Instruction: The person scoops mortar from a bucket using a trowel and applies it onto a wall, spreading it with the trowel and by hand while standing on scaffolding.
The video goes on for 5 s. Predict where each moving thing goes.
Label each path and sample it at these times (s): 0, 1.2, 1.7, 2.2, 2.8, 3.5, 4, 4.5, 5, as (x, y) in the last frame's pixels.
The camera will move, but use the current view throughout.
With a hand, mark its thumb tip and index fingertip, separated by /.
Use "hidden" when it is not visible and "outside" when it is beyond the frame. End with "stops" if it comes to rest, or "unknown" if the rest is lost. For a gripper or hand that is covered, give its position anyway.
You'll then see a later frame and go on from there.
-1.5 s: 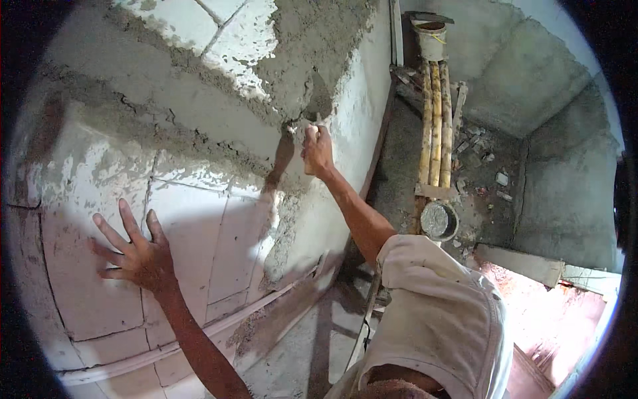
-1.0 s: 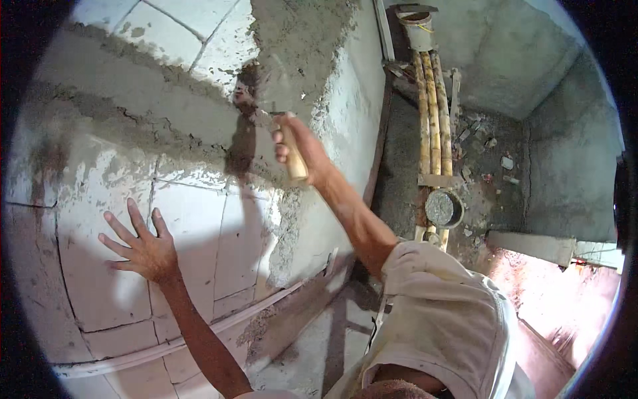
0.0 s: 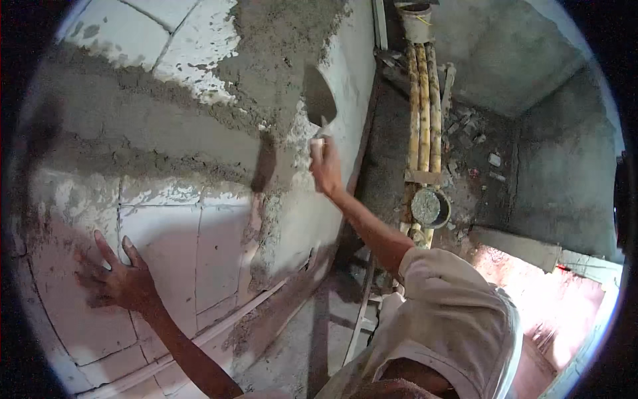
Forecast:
trowel with wooden handle: (321, 112) (489, 146) (309, 229) (445, 218) (420, 225) (431, 227) (547, 141) (41, 205) (447, 229)
left hand: (122, 236)/(95, 226) (121, 238)/(94, 232) (135, 220)/(105, 207) (244, 260)/(211, 260) (391, 312)/(373, 309) (332, 291)/(309, 282) (63, 267)/(38, 275) (66, 272)/(40, 278) (291, 257)/(275, 249)
right hand: (313, 141)/(317, 138) (444, 155)/(458, 147) (300, 274)/(305, 246) (452, 237)/(455, 231) (425, 225)/(428, 224) (434, 243)/(431, 239) (516, 170)/(511, 150) (78, 262)/(77, 225) (447, 250)/(454, 240)

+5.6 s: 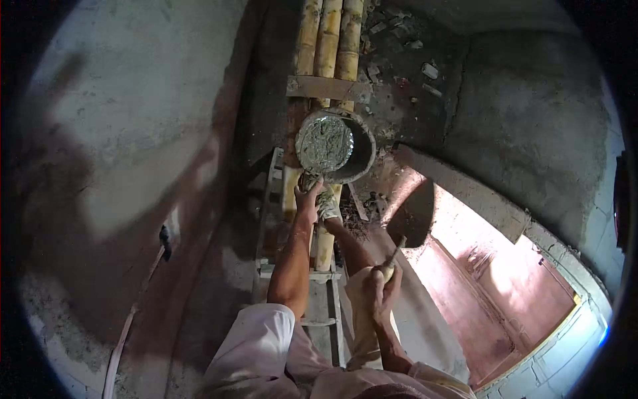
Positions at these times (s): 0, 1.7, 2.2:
trowel with wooden handle: (407, 231) (393, 211) (302, 297)
black mortar bucket: (335, 146) (332, 157) (239, 311)
left hand: (321, 179)/(301, 182) (326, 180)/(321, 177) (235, 334)/(221, 320)
right hand: (378, 272)/(384, 260) (397, 246)/(406, 234) (343, 325)/(341, 302)

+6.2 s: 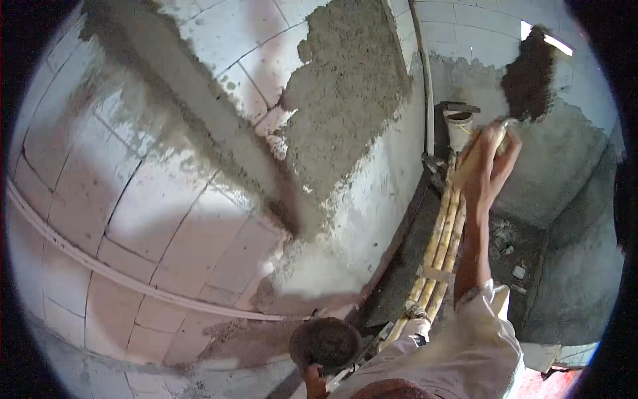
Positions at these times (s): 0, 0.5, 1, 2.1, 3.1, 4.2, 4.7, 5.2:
trowel with wooden handle: (518, 105) (208, 127) (370, 299) (355, 284) (298, 283) (351, 344) (459, 199) (212, 124)
black mortar bucket: (325, 346) (324, 352) (345, 320) (339, 329) (327, 343) (342, 330) (326, 342) (303, 372)
left hand: (322, 368)/(316, 363) (328, 367)/(321, 365) (337, 339)/(327, 334) (323, 351)/(319, 349) (318, 362)/(311, 356) (328, 350)/(319, 342) (310, 363)/(301, 356) outside/(292, 387)
right hand: (488, 131)/(498, 124) (215, 148)/(219, 137) (392, 310)/(396, 306) (385, 301)/(371, 307) (328, 306)/(325, 294) (367, 358)/(366, 350) (426, 247)/(434, 236) (206, 145)/(210, 145)

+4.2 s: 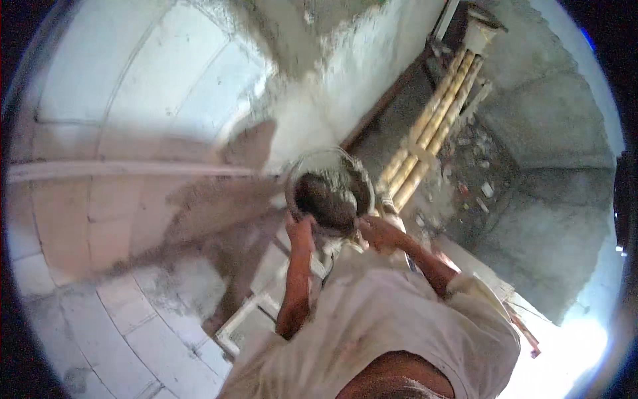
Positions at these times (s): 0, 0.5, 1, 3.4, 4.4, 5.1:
trowel with wooden handle: (341, 211) (525, 91) hidden outside (335, 205) (339, 206)
black mortar bucket: (329, 193) (304, 204) (278, 240) (280, 232) (325, 193) (320, 192)
left hand: (311, 217)/(300, 204) (286, 230)/(276, 221) (278, 275)/(266, 260) (287, 259)/(281, 256) (307, 215)/(290, 202) (304, 211)/(298, 206)
right hand: (359, 233)/(356, 221) (479, 120)/(484, 112) outside outside (357, 220)/(358, 214) (373, 225)/(356, 219)

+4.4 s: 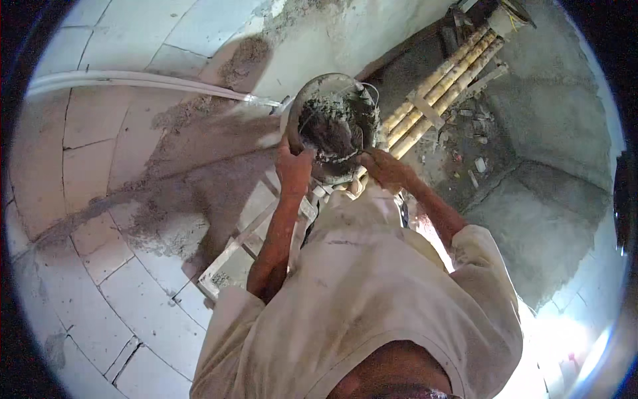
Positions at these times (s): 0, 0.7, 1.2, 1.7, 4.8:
black mortar bucket: (333, 127) (322, 127) (294, 137) (311, 123) (317, 99)
left hand: (309, 148)/(290, 132) (302, 144)/(296, 139) (288, 153)/(286, 152) (305, 154)/(304, 152) (326, 112)/(320, 111)
right hand: (363, 162)/(365, 156) (383, 171)/(364, 161) unknown

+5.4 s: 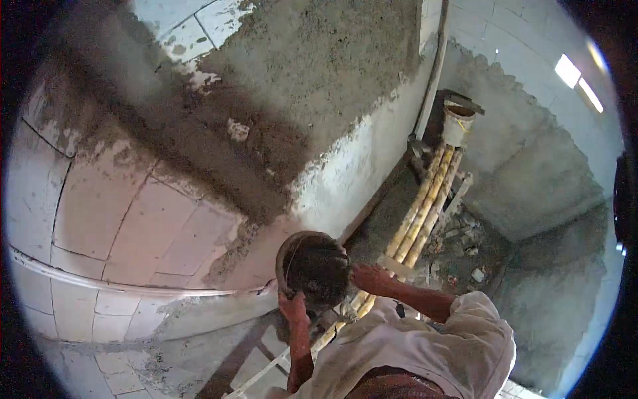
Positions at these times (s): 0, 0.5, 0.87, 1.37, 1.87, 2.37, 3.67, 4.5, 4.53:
trowel with wooden handle: (334, 269) (310, 302) (313, 295) (534, 54) outside (363, 224) (389, 238) (323, 294) (324, 293)
black mortar bucket: (312, 270) (312, 285) (305, 279) (287, 285) (286, 292) (312, 270) (323, 282) (299, 292) (300, 293)
left hand: (295, 286)/(286, 282) (291, 300)/(277, 286) (286, 303)/(272, 292) (291, 306)/(283, 298) (306, 300)/(296, 294) (315, 306)/(307, 297) (289, 275)/(289, 272) (274, 293)/(271, 291) (276, 295)/(272, 293)
right hand: (357, 281)/(354, 275) (332, 320)/(324, 312) (336, 302)/(325, 308) (507, 79)/(502, 77) outside (358, 249)/(356, 244) (384, 263)/(386, 256) (349, 299)/(336, 292) (352, 294)/(339, 286)

